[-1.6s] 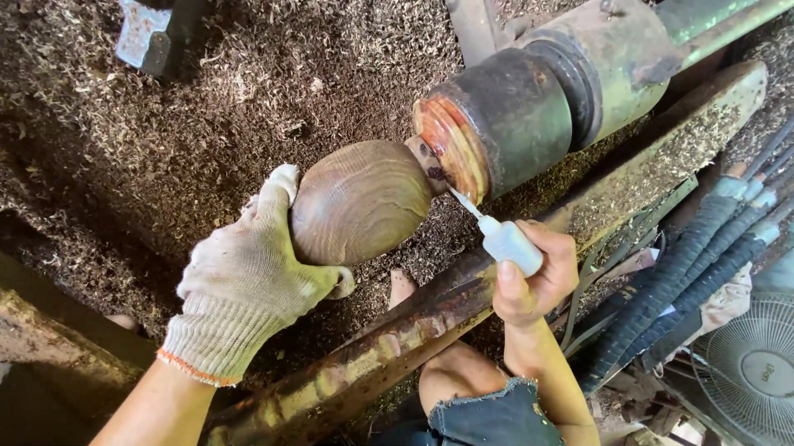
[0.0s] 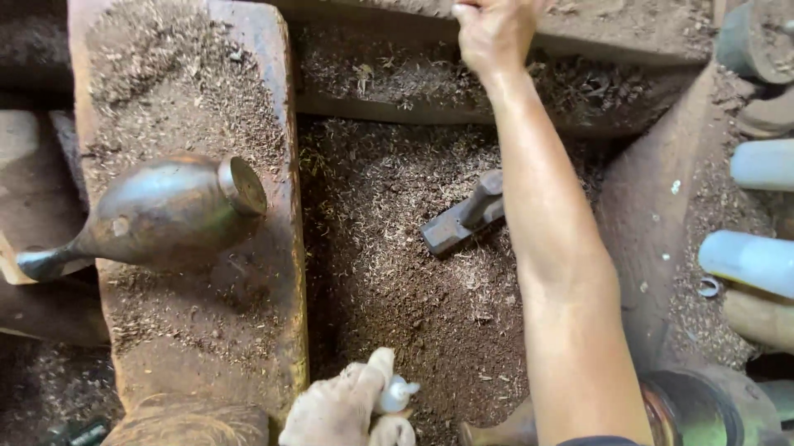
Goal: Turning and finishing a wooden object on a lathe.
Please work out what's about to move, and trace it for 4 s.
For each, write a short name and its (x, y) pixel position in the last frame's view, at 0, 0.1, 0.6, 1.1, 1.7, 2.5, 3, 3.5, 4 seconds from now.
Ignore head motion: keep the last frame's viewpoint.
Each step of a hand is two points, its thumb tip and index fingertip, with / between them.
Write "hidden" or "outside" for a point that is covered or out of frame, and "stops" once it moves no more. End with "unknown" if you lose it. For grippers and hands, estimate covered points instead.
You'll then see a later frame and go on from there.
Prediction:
small white glue bottle: (395, 395) (391, 380) (377, 322) (459, 392) (434, 392) outside outside outside outside
unfinished wooden vase: (511, 430) (511, 430) (511, 430) (511, 430) (511, 430) (511, 430) (511, 430) (565, 439) hidden
cylindrical metal lathe chuck: (676, 409) (676, 409) (676, 409) (676, 409) (676, 409) (676, 409) (676, 409) (686, 426) hidden
left hand: (400, 413)/(384, 357) (403, 407)/(387, 351) (388, 338)/(389, 324) (468, 402)/(462, 385) (442, 414)/(442, 352) outside/(575, 437) outside outside outside/(467, 427)
right hand: (464, 10)/(459, 20) (474, 20)/(470, 31) outside outside outside outside outside outside unknown

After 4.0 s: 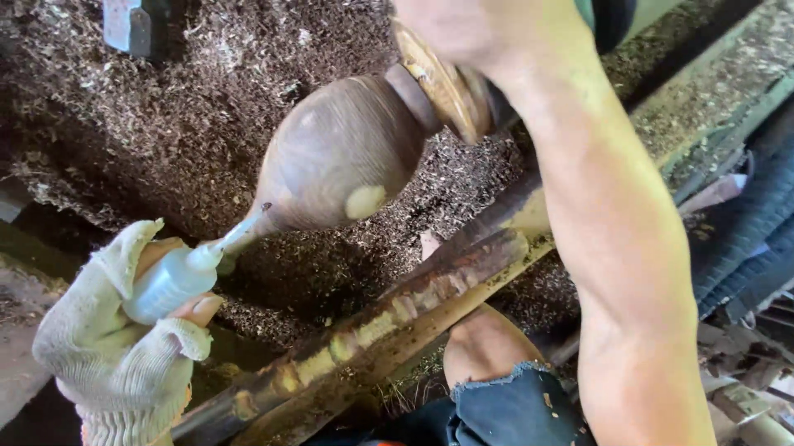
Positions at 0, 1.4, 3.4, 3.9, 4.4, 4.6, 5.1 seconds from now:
small white glue bottle: (174, 280) (253, 219) (131, 302) (131, 299) (243, 270) (198, 271) outside
unfinished wooden vase: hidden (340, 152) hidden (331, 158) (363, 135) (361, 137) (328, 171)
cylindrical metal lathe chuck: hidden (462, 54) hidden (493, 7) outside outside (550, 33)
left hand: (211, 285)/(154, 226) (285, 229)/(237, 157) (149, 327)/(116, 255) (137, 303)/(133, 246) (260, 289)/(219, 220) (243, 299)/(179, 224) outside

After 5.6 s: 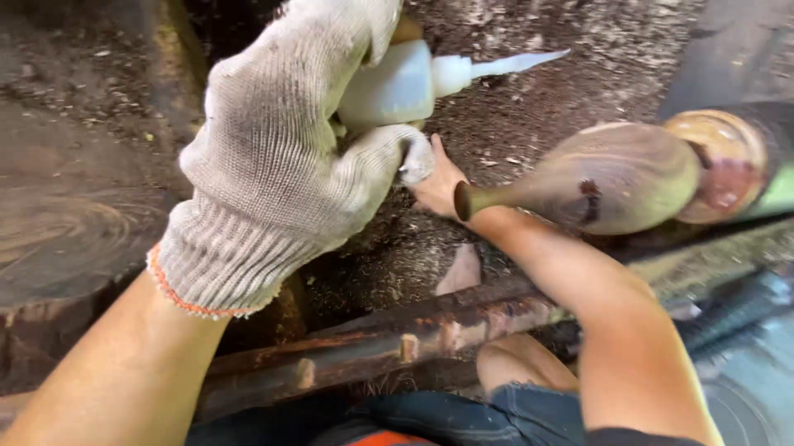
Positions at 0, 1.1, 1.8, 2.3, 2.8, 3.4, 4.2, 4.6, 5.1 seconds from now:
small white glue bottle: (395, 84) (393, 67) (384, 84) (345, 57) (377, 87) (515, 244) (507, 250) (503, 236) (340, 198)
unfinished wooden vase: (610, 180) (610, 180) (600, 190) (581, 177) (554, 173) (553, 164) (559, 161) (562, 159) (573, 170)
handful of sawdust: hidden (601, 218) (577, 210) hidden hidden hidden hidden hidden hidden
left hand: (355, 112)/(385, 41) (416, 96)/outside (390, 96)/outside (344, 84)/outside (406, 116)/outside (523, 273)/(533, 198) (514, 273)/(521, 208) (513, 256)/(517, 190) (348, 214)/(346, 129)
right hand: (398, 216)/(387, 167) (562, 200)/(603, 179) (563, 207)/(626, 169) (501, 227)/(626, 195) (523, 239)/(561, 217) (544, 205)/(660, 189) (542, 205)/(665, 186) (544, 202)/(668, 183) (639, 185)/(635, 141)

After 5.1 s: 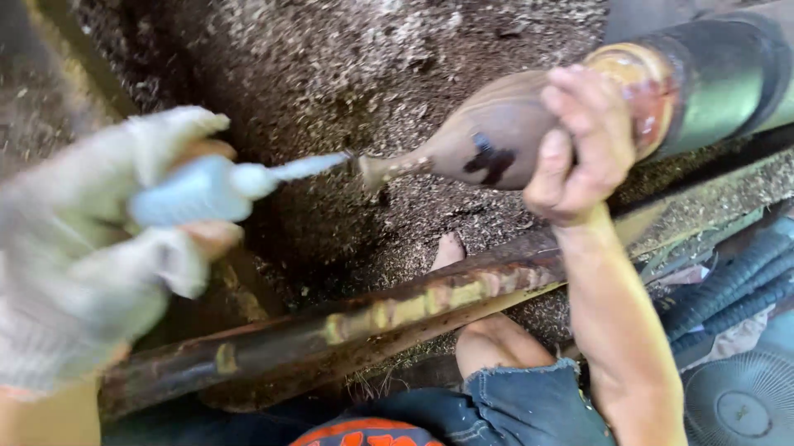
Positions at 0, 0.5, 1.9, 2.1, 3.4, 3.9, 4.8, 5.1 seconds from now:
small white glue bottle: (198, 195) (215, 197) (243, 187) (232, 191) (189, 167) (182, 75) (169, 46) outside
unfinished wooden vase: (509, 134) (507, 99) (499, 96) (479, 107) hidden (537, 93) (481, 96) (452, 130)
cylindrical metal lathe chuck: (701, 84) (646, 85) hidden (637, 46) hidden hidden (671, 85) (671, 85)
left hand: (201, 209)/(200, 124) (212, 219)/(212, 160) (232, 224)/(244, 159) (230, 218)/(242, 166) (191, 208)/(189, 165) (185, 148)/(199, 9) (199, 109)/(157, 36) (106, 129)/outside
right hand: (558, 136)/(551, 90) (551, 13)/(525, 4) (574, 65)/(558, 36) (504, 78)/(493, 56) unknown

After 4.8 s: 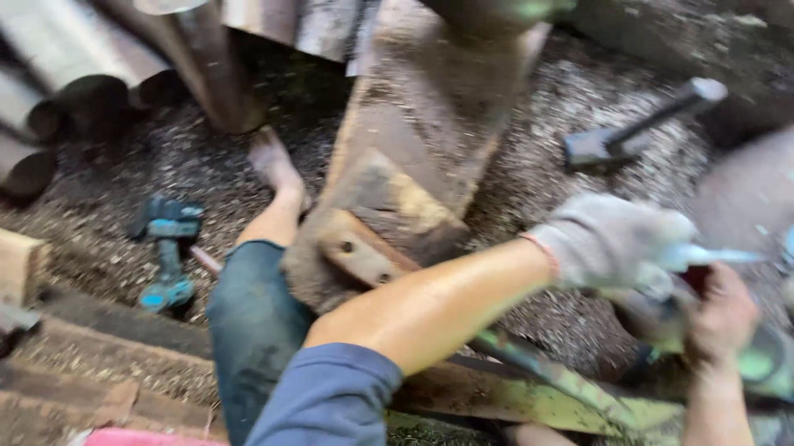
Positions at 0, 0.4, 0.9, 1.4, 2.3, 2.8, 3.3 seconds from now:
small white glue bottle: (676, 256) (667, 232) hidden hidden hidden hidden hidden
unfinished wooden vase: (651, 312) (635, 321) (635, 321) (635, 321) (635, 321) (641, 316) (658, 295)
left hand: (659, 277)/(664, 246) (653, 272)/(697, 216) (531, 226)/(522, 193) unknown
right hand: (701, 275)/(687, 258) (670, 238)/(677, 220) unknown

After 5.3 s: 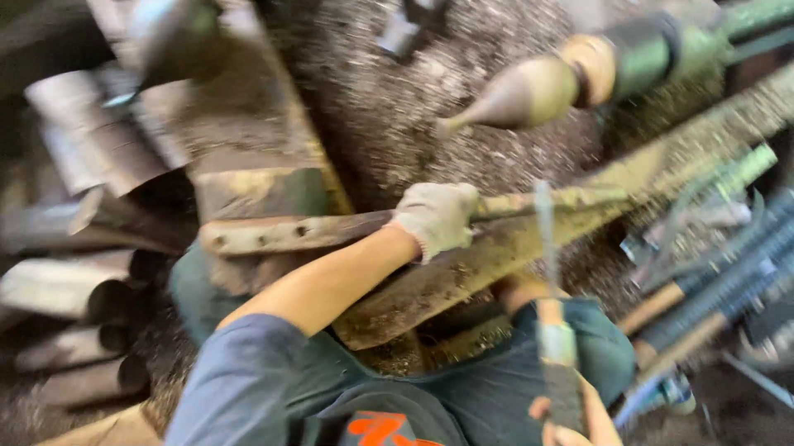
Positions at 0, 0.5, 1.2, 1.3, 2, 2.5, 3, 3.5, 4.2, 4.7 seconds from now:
turning chisel with wrapped handle: (557, 347) (547, 327) (558, 294) (556, 292) (562, 290) (569, 286) (575, 281) (579, 281) (568, 279) (552, 285)
left hand: (472, 231)/(463, 207) (510, 220)/(558, 202) (529, 214)/(536, 204) (530, 215)/(535, 205) (533, 222)/(531, 201) (535, 229)/(526, 202) (536, 234)/(524, 205) (536, 232)/(522, 202) (532, 230)/(523, 201) (520, 235)/(515, 202)
right hand: (558, 444)/(563, 382) (567, 421)/(569, 371) (552, 394)/(570, 326) (550, 392)/(569, 326) (566, 395)/(576, 333) (587, 396)/(587, 323) (604, 387)/(589, 315) (613, 378)/(591, 313) (583, 376)/(582, 313) (552, 377)/(568, 318)

